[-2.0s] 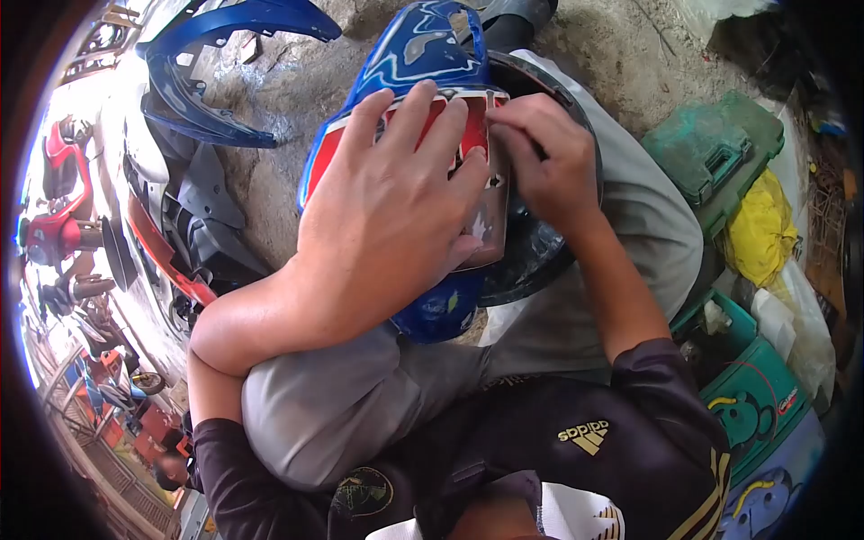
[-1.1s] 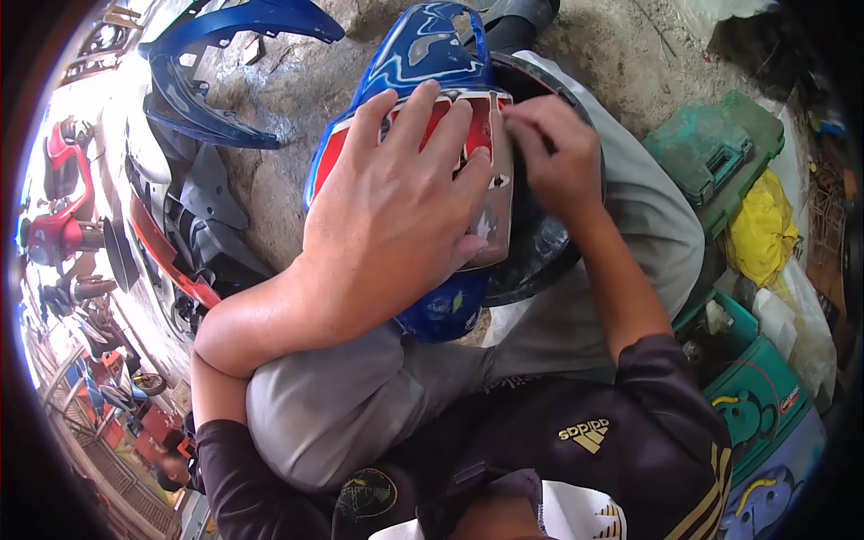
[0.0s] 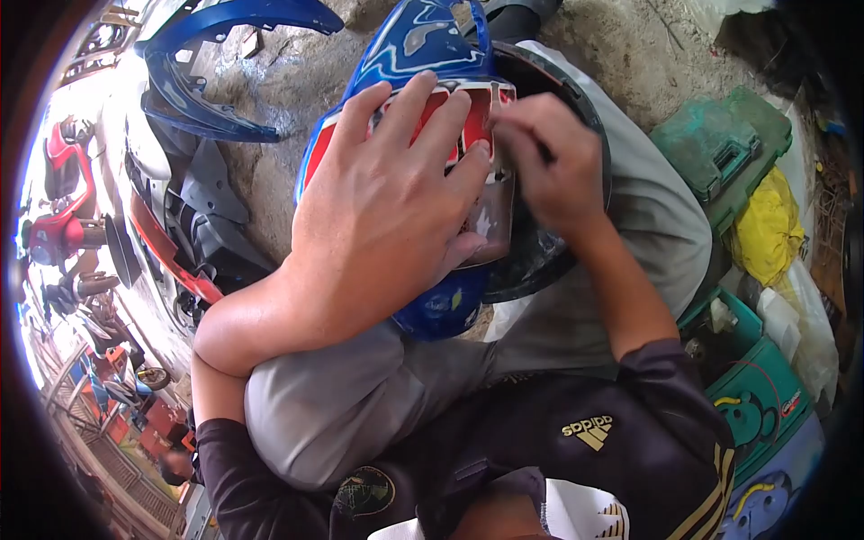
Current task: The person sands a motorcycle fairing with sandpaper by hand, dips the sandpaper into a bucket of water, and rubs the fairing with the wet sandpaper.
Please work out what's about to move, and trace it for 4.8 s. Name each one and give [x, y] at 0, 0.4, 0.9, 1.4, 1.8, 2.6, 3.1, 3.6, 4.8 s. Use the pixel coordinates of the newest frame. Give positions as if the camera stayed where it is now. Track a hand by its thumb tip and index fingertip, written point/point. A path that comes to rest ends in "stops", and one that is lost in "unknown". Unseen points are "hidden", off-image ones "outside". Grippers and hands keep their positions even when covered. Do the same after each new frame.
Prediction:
small piece of sandpaper: [494, 116] [509, 102] [506, 99] [513, 96] [503, 104] [508, 101] [495, 114] [491, 130] [508, 88]
right hand: [508, 118]/[502, 107] [513, 112]/[510, 101] [516, 101]/[512, 91] [514, 109]/[510, 100] [511, 110]/[508, 100] [516, 106]/[512, 98] [506, 122]/[500, 113] [499, 132]/[494, 125] [513, 91]/[511, 91]

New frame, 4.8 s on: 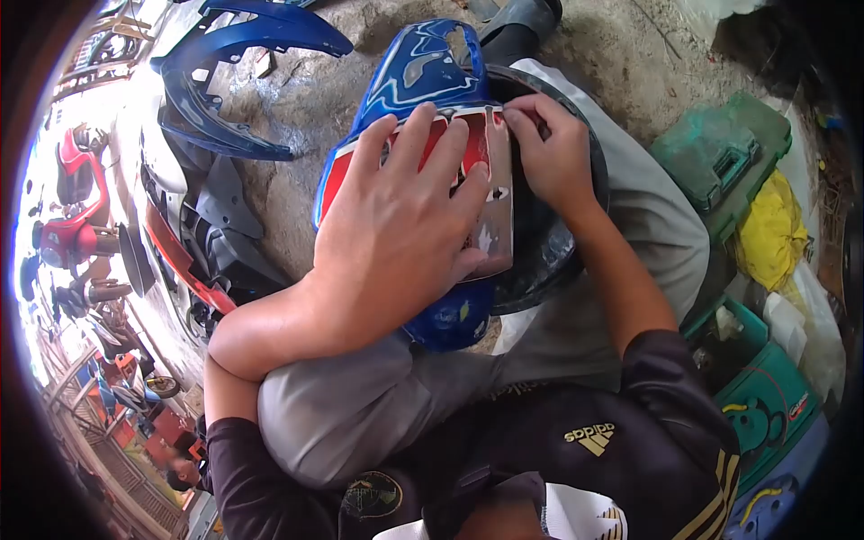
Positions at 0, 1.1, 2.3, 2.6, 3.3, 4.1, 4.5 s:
small piece of sandpaper: [506, 109] [511, 131] [499, 115] [495, 136] [493, 121] [484, 119] [484, 124]
left hand: [464, 248]/[477, 171] [468, 240]/[473, 176] [467, 238]/[469, 179] [462, 243]/[471, 184] stops
right hand: [510, 112]/[509, 112] [512, 137]/[512, 136] [502, 121]/[501, 121] [500, 129]/[499, 127] [497, 127]/[496, 123] [499, 120]/[495, 109] [491, 127]/[487, 116]

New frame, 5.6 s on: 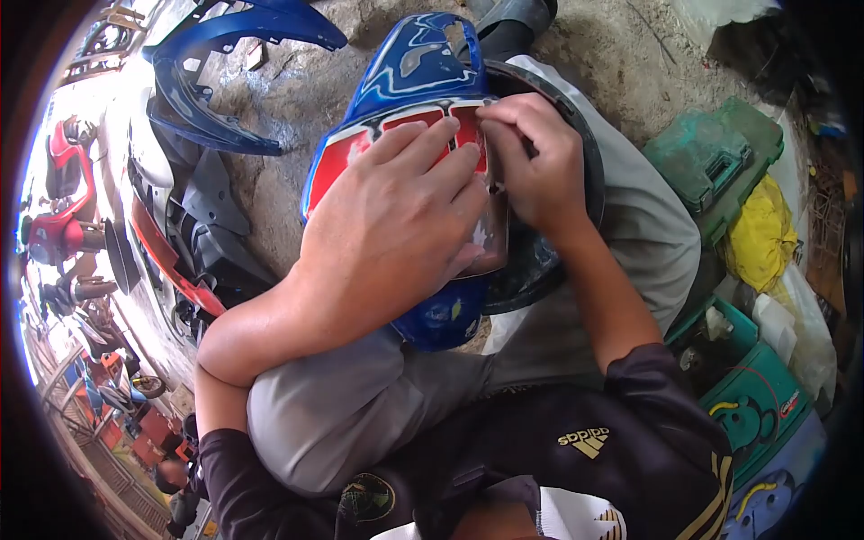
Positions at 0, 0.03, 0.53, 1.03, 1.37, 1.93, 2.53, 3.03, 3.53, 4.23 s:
small piece of sandpaper: [479, 117] [478, 121] [487, 121] [500, 103] [495, 108] [483, 112] [478, 123] [490, 109] [495, 104] [488, 111]

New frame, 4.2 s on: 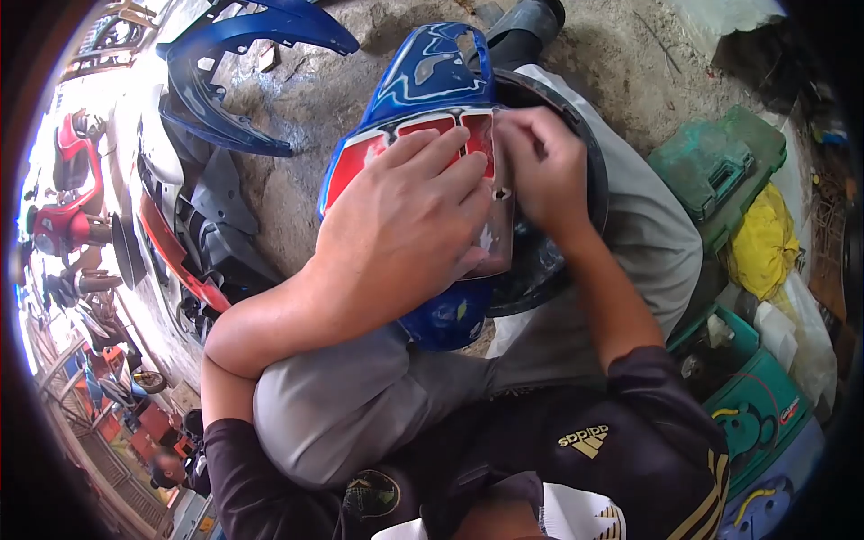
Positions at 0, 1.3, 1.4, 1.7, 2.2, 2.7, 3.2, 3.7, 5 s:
small piece of sandpaper: [497, 119] [509, 115] [498, 127] [512, 103] [507, 97] [494, 107] [508, 113] [513, 144] [508, 102]
left hand: [464, 250]/[481, 190] [465, 250]/[485, 186] [464, 250]/[483, 186] [464, 248]/[481, 187] [467, 250]/[479, 195] [465, 242]/[473, 182] [476, 245]/[476, 193] [472, 236]/[468, 192] [490, 241]/[484, 200]
right hand: [502, 127]/[501, 120] [510, 120]/[508, 117] [501, 131]/[502, 128] [508, 111]/[512, 118] [503, 101]/[510, 112] [498, 112]/[506, 124] [508, 109]/[516, 120] [507, 133]/[518, 143] [510, 105]/[512, 100]

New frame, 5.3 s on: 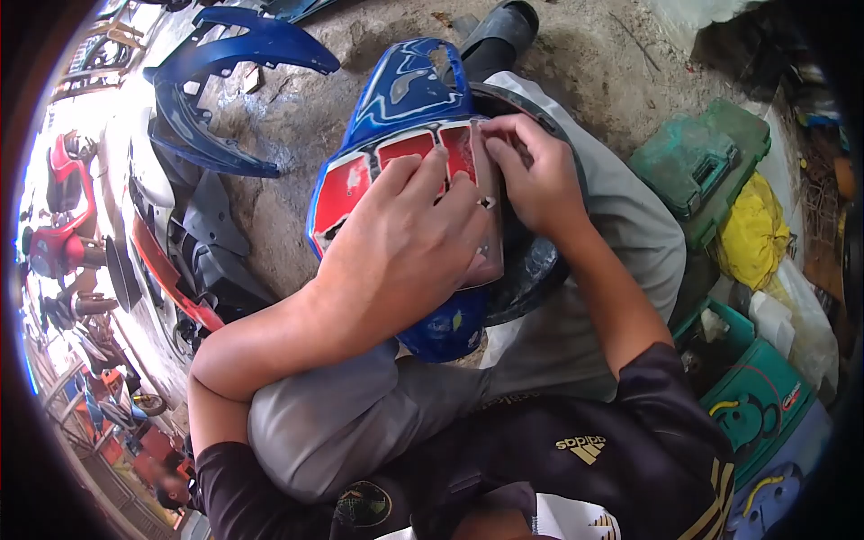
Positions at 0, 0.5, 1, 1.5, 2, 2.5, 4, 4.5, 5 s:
small piece of sandpaper: [485, 134] [480, 136] [491, 128] [482, 129] [476, 133] [467, 141] [486, 117] [484, 122] [476, 129]
right hand: [495, 132]/[491, 123] [495, 133]/[487, 126] [493, 137]/[485, 131] [492, 131]/[484, 126] [491, 131]/[482, 125] [482, 136]/[477, 127] [482, 130]/[480, 127] stops

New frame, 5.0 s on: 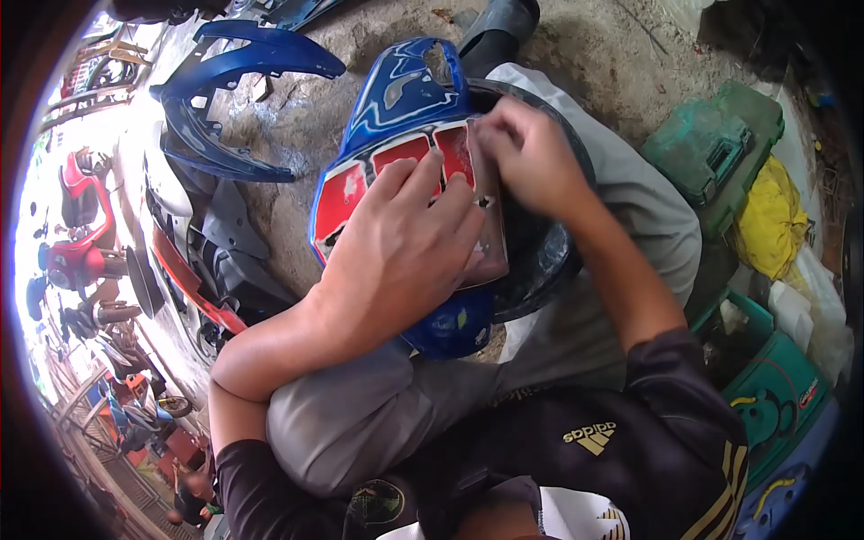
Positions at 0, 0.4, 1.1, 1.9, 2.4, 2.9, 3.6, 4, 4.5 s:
blue and red motorcycle fairing: [416, 197] [415, 197] [413, 200] [420, 202] [415, 203] [410, 205] [409, 216] [406, 214] [406, 208]
small piece of sandpaper: [478, 126] [480, 109] [476, 107] [470, 106] [473, 114] [484, 148] [478, 116] [476, 110] [494, 125]
left hand: [461, 254]/[458, 210] [460, 256]/[456, 211] [461, 258]/[456, 217] [467, 262]/[461, 220] [465, 263]/[463, 223] [473, 262]/[459, 220] [464, 261]/[456, 226] [468, 266]/[455, 227] [464, 258]/[459, 221]

